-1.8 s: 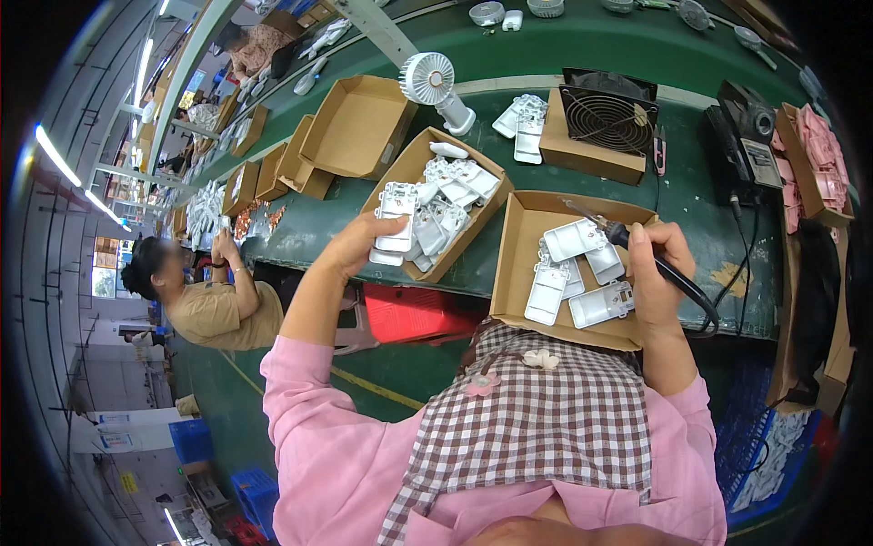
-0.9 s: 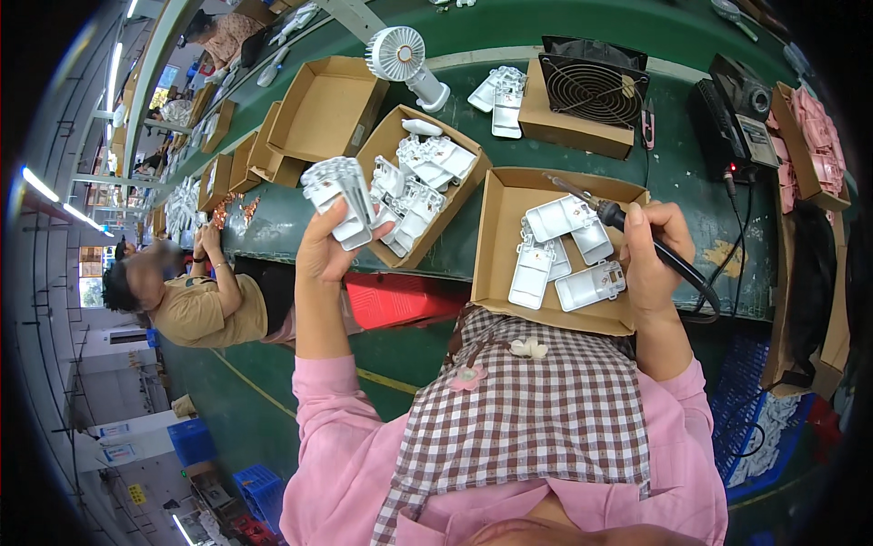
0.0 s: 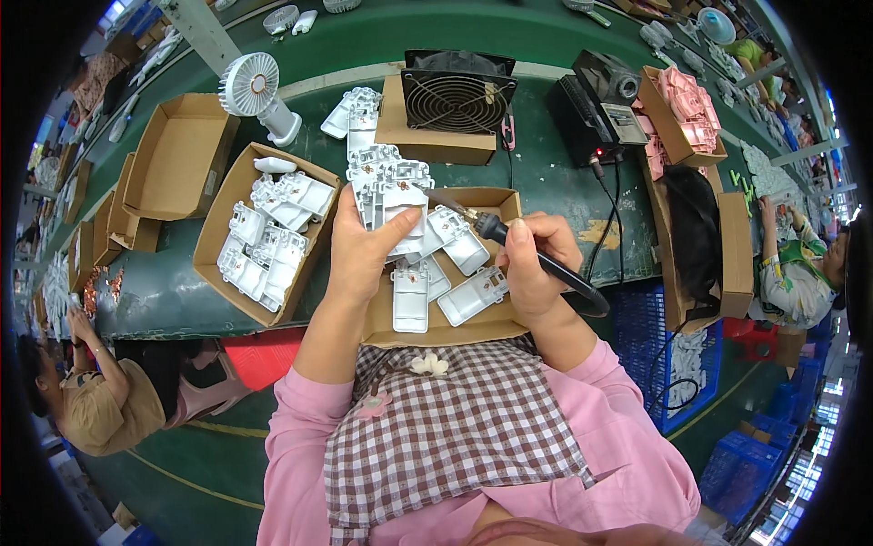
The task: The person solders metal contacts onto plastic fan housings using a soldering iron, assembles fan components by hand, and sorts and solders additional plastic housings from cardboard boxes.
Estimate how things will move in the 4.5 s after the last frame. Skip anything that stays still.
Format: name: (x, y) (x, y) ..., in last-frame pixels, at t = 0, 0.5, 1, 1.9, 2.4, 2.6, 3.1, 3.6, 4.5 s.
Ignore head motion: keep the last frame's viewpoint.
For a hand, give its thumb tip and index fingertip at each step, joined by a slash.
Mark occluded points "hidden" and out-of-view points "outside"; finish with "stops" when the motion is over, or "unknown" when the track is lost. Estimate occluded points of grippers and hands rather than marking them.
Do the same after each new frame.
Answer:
right hand: (510, 228)/(516, 233) (504, 224)/(513, 233) (502, 223)/(511, 232) (508, 219)/(511, 227) (536, 233)/(529, 233) (511, 232)/(514, 235) (494, 225)/(503, 232) (494, 225)/(503, 231) (504, 224)/(509, 232)

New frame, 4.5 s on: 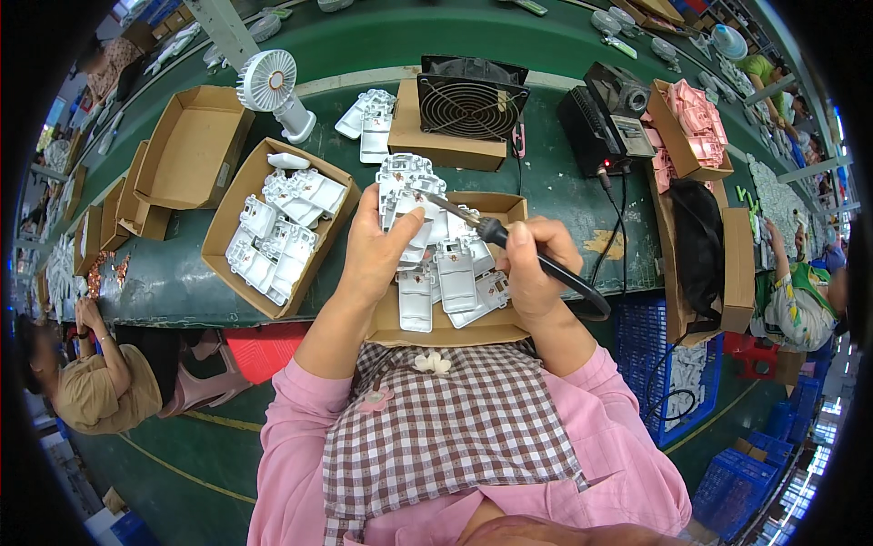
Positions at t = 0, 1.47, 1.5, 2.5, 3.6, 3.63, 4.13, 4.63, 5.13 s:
black soldering iron: (499, 235) (488, 244) (488, 244) (487, 243) (494, 234) (495, 234) (491, 235) (532, 231) (526, 219)
stack of white plastic housings: (409, 199) (401, 202) (402, 203) (409, 205) (416, 205) (416, 204) (416, 204) (372, 185) hidden
left hand: (421, 212)/(409, 188) (403, 215)/(397, 181) (403, 215)/(397, 181) (409, 219)/(405, 185) (410, 207)/(410, 199) (410, 206)/(410, 200) (410, 207)/(410, 197) (373, 184)/(367, 180) (499, 175)/(479, 154)
right hand: (510, 230)/(516, 238) (492, 231)/(500, 244) (492, 231)/(500, 244) (492, 231)/(499, 242) (500, 228)/(509, 235) (499, 227)/(507, 235) (495, 227)/(503, 234) (526, 216)/(520, 217) (512, 187)/(513, 191)

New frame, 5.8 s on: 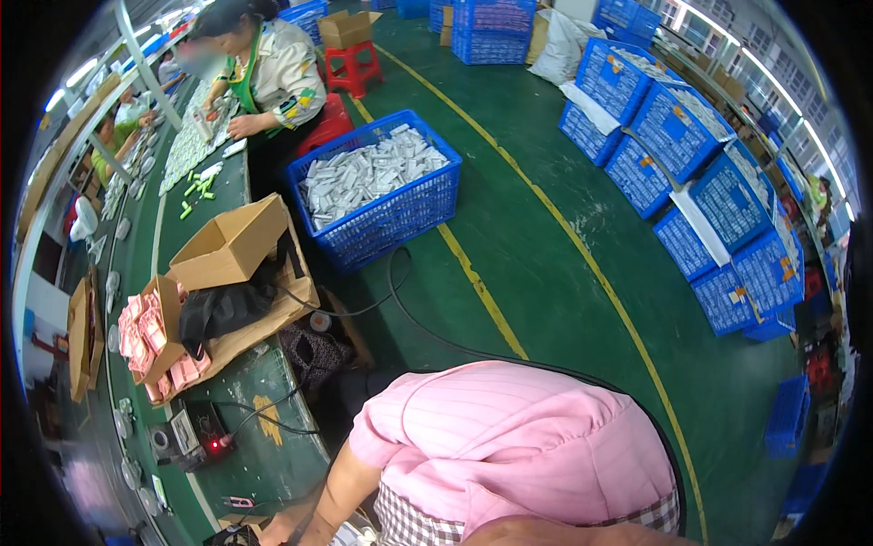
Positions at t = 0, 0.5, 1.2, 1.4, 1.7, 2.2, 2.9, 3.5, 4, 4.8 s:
black soldering iron: (299, 530) (285, 545) outside outside outside outside outside outside outside outside
left hand: (273, 523)/(267, 536) outside outside outside outside outside outside stops
right hand: outside outside outside outside/(278, 545) outside/(276, 542) (272, 543)/(274, 537) outside outside outside/(279, 545) (274, 543)/(279, 538)

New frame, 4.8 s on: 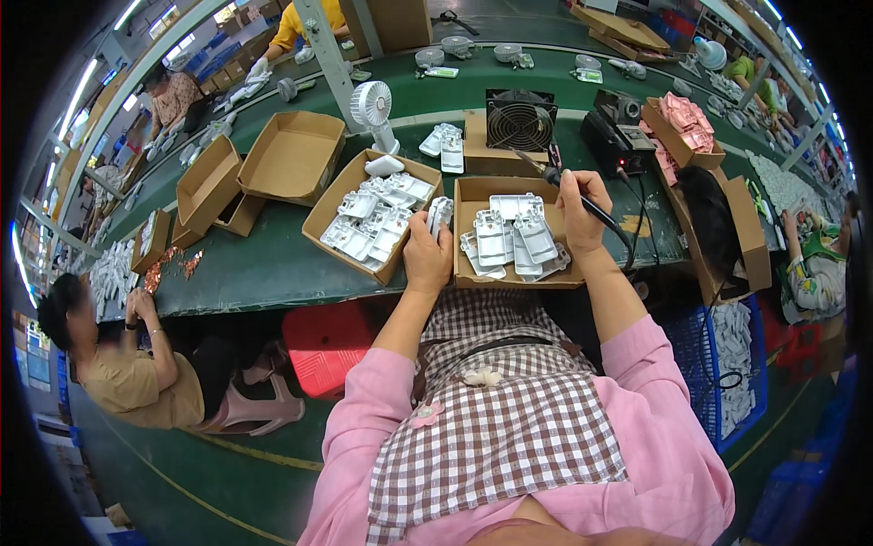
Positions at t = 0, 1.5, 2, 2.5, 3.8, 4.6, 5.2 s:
black soldering iron: (563, 183) (591, 190) (670, 168) (646, 123) stops
stack of white plastic housings: (439, 217) (361, 99) (363, 107) (365, 129) hidden hidden (353, 244)
white handheld fan: (375, 115) (382, 115) (388, 112) (378, 116) (433, 193) (425, 206) (342, 180)
white fan stand base: (387, 147) (387, 147) (387, 147) (395, 146) (474, 140) (456, 142) (406, 121)
left hand: (443, 224)/(425, 213) (371, 94)/(357, 82) (370, 110)/(374, 99) (365, 135)/(372, 117) (390, 245)/(418, 250) (399, 277)/(412, 231) (328, 254)/(326, 234)
right hand: (566, 174)/(565, 182) (608, 190)/(601, 191) (682, 168)/(678, 174) (644, 117)/(644, 122) (487, 111)/(453, 117) (429, 129)/(424, 147) (389, 121)/(392, 130)

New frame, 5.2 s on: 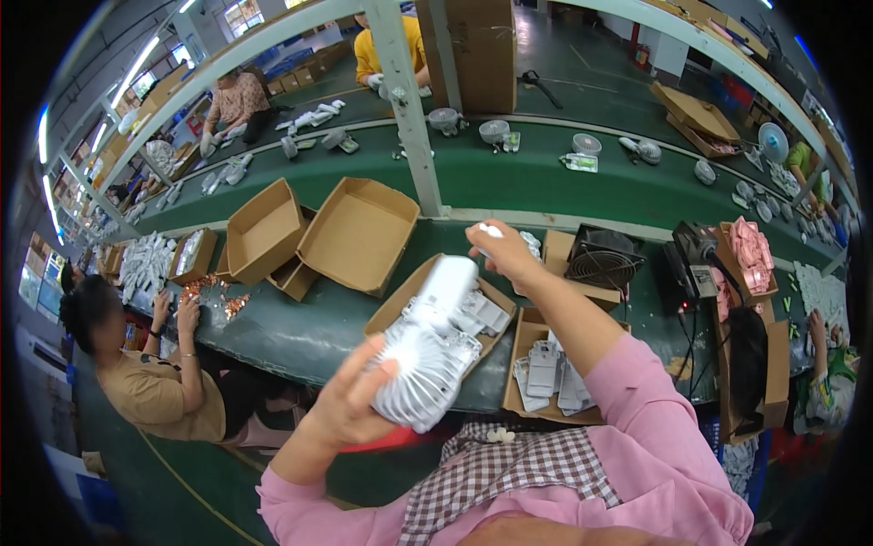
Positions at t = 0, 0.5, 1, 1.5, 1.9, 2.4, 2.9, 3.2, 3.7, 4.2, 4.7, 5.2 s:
stack of white plastic housings: (430, 403) (325, 253) (315, 157) (375, 145) (363, 144) (345, 142) (281, 319) (293, 341) (319, 346) (343, 337) (345, 320) (392, 290)
white handheld fan: (428, 341) (350, 217) (490, 172) (509, 159) (503, 155) (495, 152) (481, 158) (467, 162) (482, 162) (467, 145) (438, 146) (391, 150)
white fan stand base: (490, 233) (464, 248) stops
white handheld fan: hidden hidden hidden (342, 138) (343, 130) (344, 117) (282, 274) (277, 294) (294, 301) (321, 289) (342, 262) (414, 251)
left hand: (402, 401)/(405, 393) (330, 262)/(326, 230) (318, 150)/(323, 149) (381, 149)/(376, 151) (394, 151)/(379, 132) (354, 139)/(348, 140) (291, 311)/(271, 298) (299, 329)/(279, 324) (324, 332)/(315, 328) (342, 325)/(335, 317) (357, 308)/(345, 296) (404, 308)/(409, 266)
right hand: (473, 234)/(473, 238) (430, 242)/(412, 178) (472, 203)/(481, 209) (489, 181)/(506, 178) (485, 195)/(505, 191) (479, 181)/(478, 159) (465, 176)/(462, 164) (482, 169)/(465, 144) (472, 177)/(491, 162) (460, 150)/(477, 136) (414, 172)/(397, 148) (430, 274)/(378, 225)

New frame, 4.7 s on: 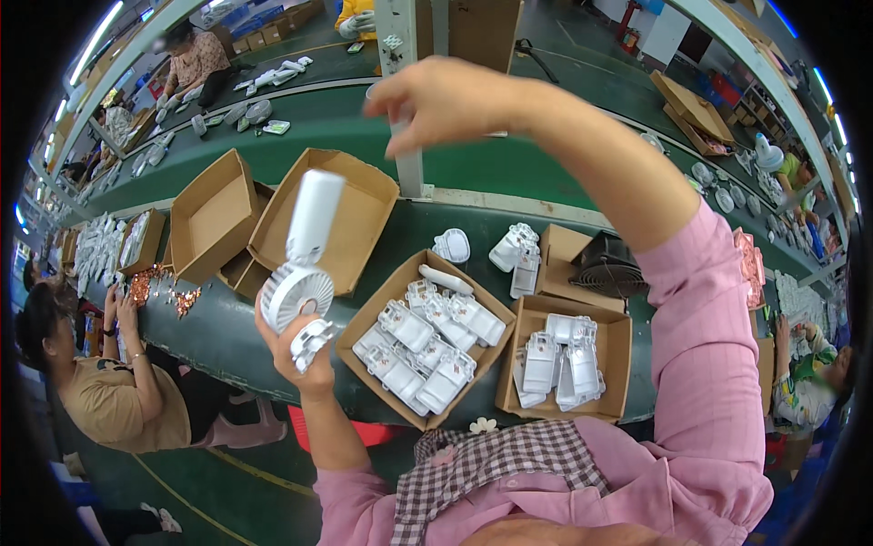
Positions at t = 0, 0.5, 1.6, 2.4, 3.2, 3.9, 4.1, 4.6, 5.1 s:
stack of white plastic housings: (311, 343) (377, 324) (466, 218) (546, 352) (478, 363) (449, 213) (464, 208) (466, 237) (438, 228)
white handheld fan: (428, 113) (369, 118) stops
white handheld fan: (303, 265) (407, 271) (599, 165) (651, 277) (572, 315) (559, 130) (557, 133) (485, 158) (492, 173)
left hand: (326, 328)/(309, 311) (392, 343)/(402, 294) (453, 228)/(445, 218) (571, 379)/(579, 328) (504, 383)/(512, 342) (448, 223)/(433, 212) (450, 224)/(442, 206) (449, 245)/(444, 229) (441, 241)/(438, 208)
right hand: (403, 151)/(380, 115) (430, 303)/(355, 233) (610, 141)/(594, 97) (701, 193)/(620, 126) (667, 257)/(560, 127) (545, 110)/(547, 67) (543, 117)/(550, 74) (464, 150)/(476, 106) (474, 150)/(491, 122)

